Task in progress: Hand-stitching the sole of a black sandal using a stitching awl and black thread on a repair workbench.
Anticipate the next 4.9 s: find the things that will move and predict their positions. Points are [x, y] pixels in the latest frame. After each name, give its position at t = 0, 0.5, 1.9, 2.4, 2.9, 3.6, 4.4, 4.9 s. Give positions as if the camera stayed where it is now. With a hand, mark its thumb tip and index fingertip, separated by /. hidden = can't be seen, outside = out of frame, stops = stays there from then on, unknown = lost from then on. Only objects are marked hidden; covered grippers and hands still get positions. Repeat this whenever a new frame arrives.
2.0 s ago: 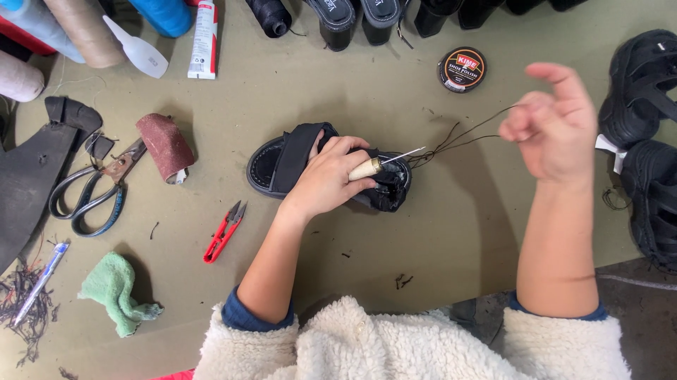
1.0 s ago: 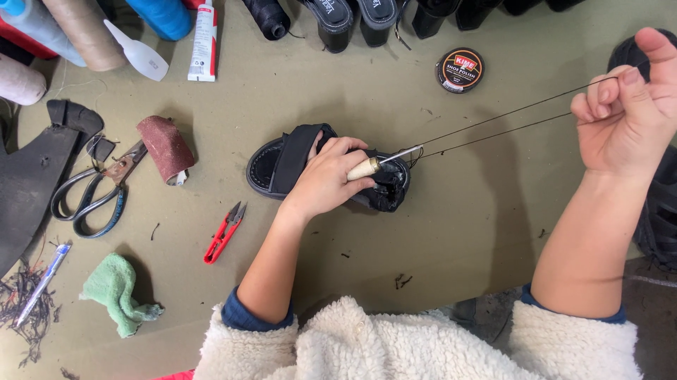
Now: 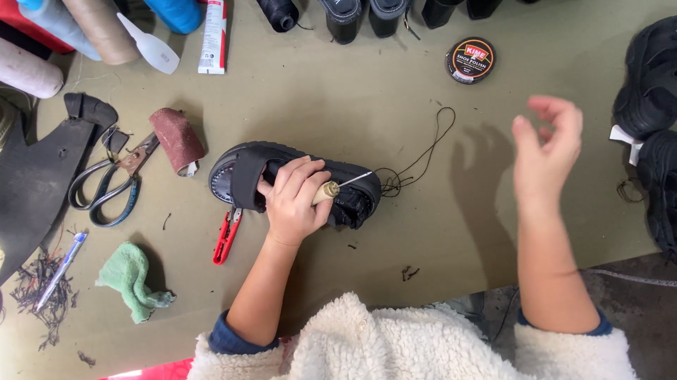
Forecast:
black sandal: [294, 186] [293, 184] [294, 183] [297, 182] [297, 178] [299, 170] [308, 161] [309, 162]
wooden-handled stitching awl: [331, 189] [333, 185] [334, 181] [337, 180] [332, 177] [338, 162] [337, 176] [349, 175]
black stitching thread: [423, 158] [417, 166] hidden hidden [473, 247] [404, 175] [416, 171] [415, 176]
left hand: [323, 183]/[326, 177] [329, 181]/[330, 175] [323, 180]/[328, 173] [333, 179]/[332, 173] [328, 177]/[328, 170] [333, 164]/[335, 153] [325, 185]/[326, 179] [335, 187]/[339, 187]
right hand: [520, 124]/[534, 105] [425, 182]/[421, 178] unknown

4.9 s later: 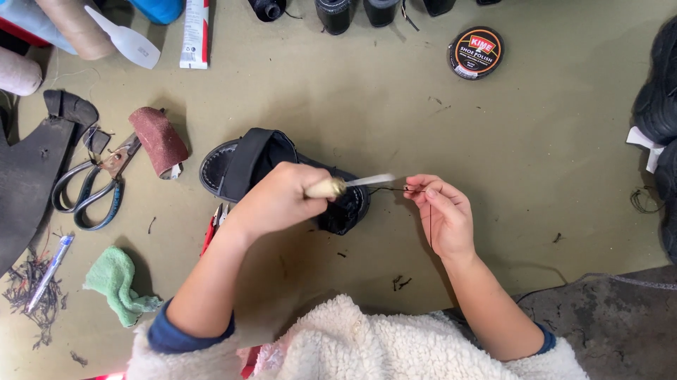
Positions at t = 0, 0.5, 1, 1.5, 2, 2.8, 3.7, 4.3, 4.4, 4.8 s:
wooden-handled stitching awl: [336, 187] [248, 147] [225, 140] [218, 135] [214, 136] [216, 136] [217, 137] [217, 135] [216, 134] [237, 135]
black stitching thread: [407, 190] [406, 208] [406, 209] [409, 177] [395, 185] [391, 172] [407, 171] [450, 189] [446, 191] [444, 194]
left hand: [321, 199]/[326, 201] [283, 169]/[278, 178] [259, 159]/[252, 163] [254, 151]/[249, 155] [251, 147]/[248, 147] [254, 146]/[252, 144] [253, 147]/[252, 145] [251, 144]/[255, 125] [249, 141]/[247, 110] [240, 147]/[229, 117]
right hand: [430, 191]/[420, 202] [421, 208]/[422, 225] [404, 198]/[402, 214] [446, 175]/[442, 189] [405, 179]/[409, 201] [375, 191]/[374, 192] [435, 172]/[433, 173] [405, 193]/[401, 176] [371, 201]/[383, 172] [328, 207]/[362, 170]

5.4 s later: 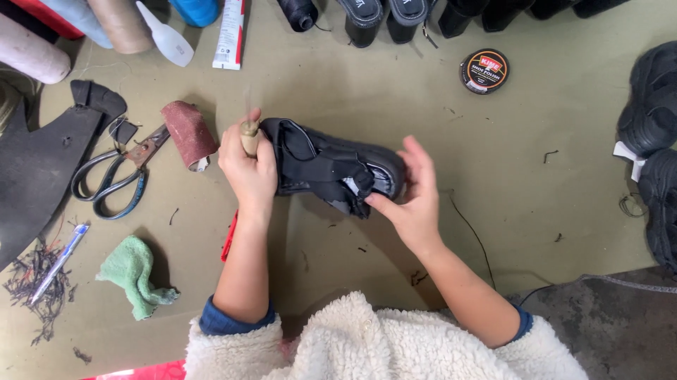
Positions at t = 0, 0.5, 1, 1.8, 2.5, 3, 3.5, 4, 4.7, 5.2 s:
black sandal: [330, 165] [333, 169] [342, 165] [348, 170] [340, 175] [336, 174] [334, 175] [401, 201] [352, 188] [327, 154]
wooden-handled stitching awl: [250, 131] [228, 158] [232, 155] [356, 252] [339, 257] [342, 254] [330, 251] hidden hidden [285, 233]
black stitching thread: [465, 220] [245, 111] [249, 112] [301, 212] stops
left hand: [258, 134]/[260, 118] [251, 143]/[255, 131] [252, 143]/[256, 131] [359, 269]/[349, 230] [341, 268]/[331, 234] [346, 264]/[333, 232] [331, 263]/[327, 225] [322, 233]/[327, 256] [339, 180]/[318, 194] [292, 251]/[293, 211]
right hand: [365, 197]/[412, 141] [370, 211]/[440, 150] [380, 203]/[450, 152] [387, 199]/[445, 154] [379, 204]/[430, 157] [376, 203]/[419, 149] [377, 209]/[378, 162] [378, 209]/[370, 185] [365, 211]/[375, 161] [360, 189]/[376, 136]

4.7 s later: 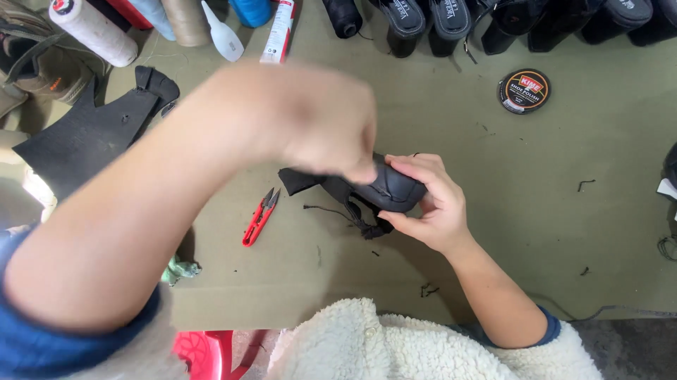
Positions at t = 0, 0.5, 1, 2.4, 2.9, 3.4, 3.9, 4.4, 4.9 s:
black sandal: [370, 186] [351, 150] [344, 156] [331, 163] [331, 164] [314, 151] [330, 191] [353, 215] [342, 174]
wooden-handled stitching awl: hidden [302, 217] [330, 228] [331, 251] [330, 251] [330, 219] [330, 179] [320, 179] [309, 180]
left hand: [358, 174]/[337, 185] [306, 234]/[312, 199] [328, 245]/[331, 208] [333, 268]/[323, 231] [334, 267]/[319, 231] [271, 229]/[279, 256] [344, 192]/[316, 182] [371, 191]/[379, 183] [304, 181]/[317, 186]
right hand: [380, 210]/[396, 163] [378, 188]/[400, 139] [371, 198]/[388, 154] [345, 209]/[375, 167] [344, 210]/[372, 168] [343, 227]/[346, 201] [342, 228]/[353, 192] [343, 221]/[357, 198] [361, 209]/[371, 171]

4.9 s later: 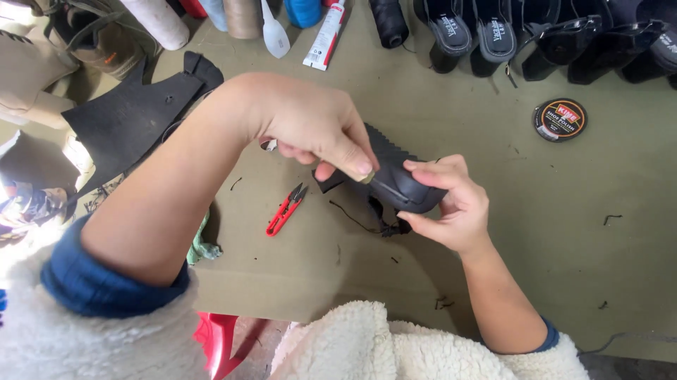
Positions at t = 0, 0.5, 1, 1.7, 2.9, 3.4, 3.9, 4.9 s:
black sandal: [385, 175] [388, 188] [373, 192] [380, 184] [384, 186] [380, 186] stops
wooden-handled stitching awl: [365, 175] [380, 190] [384, 205] [391, 225] [250, 169] [368, 237] stops
left hand: [364, 174]/[368, 183] [370, 171]/[358, 184] [320, 242]/[330, 266] [362, 243]/[385, 220] [237, 185]/[258, 155] [344, 259]/[369, 234] [335, 264]/[367, 241] [355, 255]/[378, 234]
right hand: [398, 212]/[415, 176] [399, 221]/[411, 178] [399, 237]/[405, 194] [423, 212]/[423, 175] [426, 224]/[434, 186] [417, 222]/[428, 182] [412, 228]/[423, 188] [411, 217]/[427, 177]

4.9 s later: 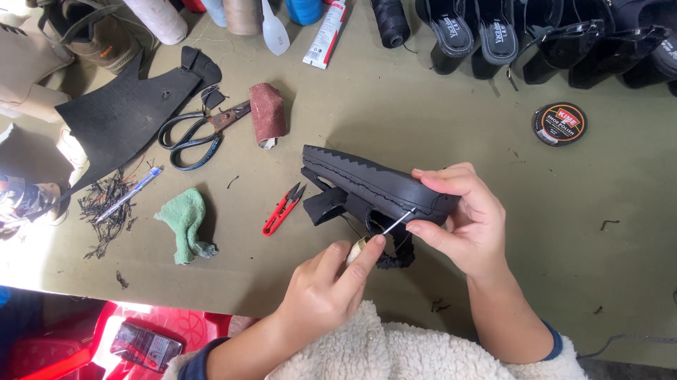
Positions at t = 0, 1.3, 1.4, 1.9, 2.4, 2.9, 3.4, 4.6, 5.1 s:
black sandal: [376, 189] [388, 202] [388, 204] [382, 186] [383, 183] [379, 186] [376, 190] [372, 193] [369, 190]
wooden-handled stitching awl: [365, 245] [372, 185] [367, 198] [385, 236] [368, 236] [377, 241] [372, 247] [367, 253] [365, 250]
left hand: [350, 261]/[375, 240] [379, 173]/[385, 195] [372, 186]/[381, 202] [370, 269]/[381, 238] [354, 256]/[374, 227] [360, 265]/[381, 236] [352, 271]/[376, 243] [348, 278]/[368, 249] [343, 285]/[367, 250]
right hand: [409, 224]/[425, 183] [404, 239]/[419, 203] [403, 238]/[419, 205] [418, 216]/[433, 182] [423, 209]/[441, 174] [416, 215]/[432, 182] [410, 220]/[427, 187] [404, 224]/[424, 191] [397, 225]/[420, 187]

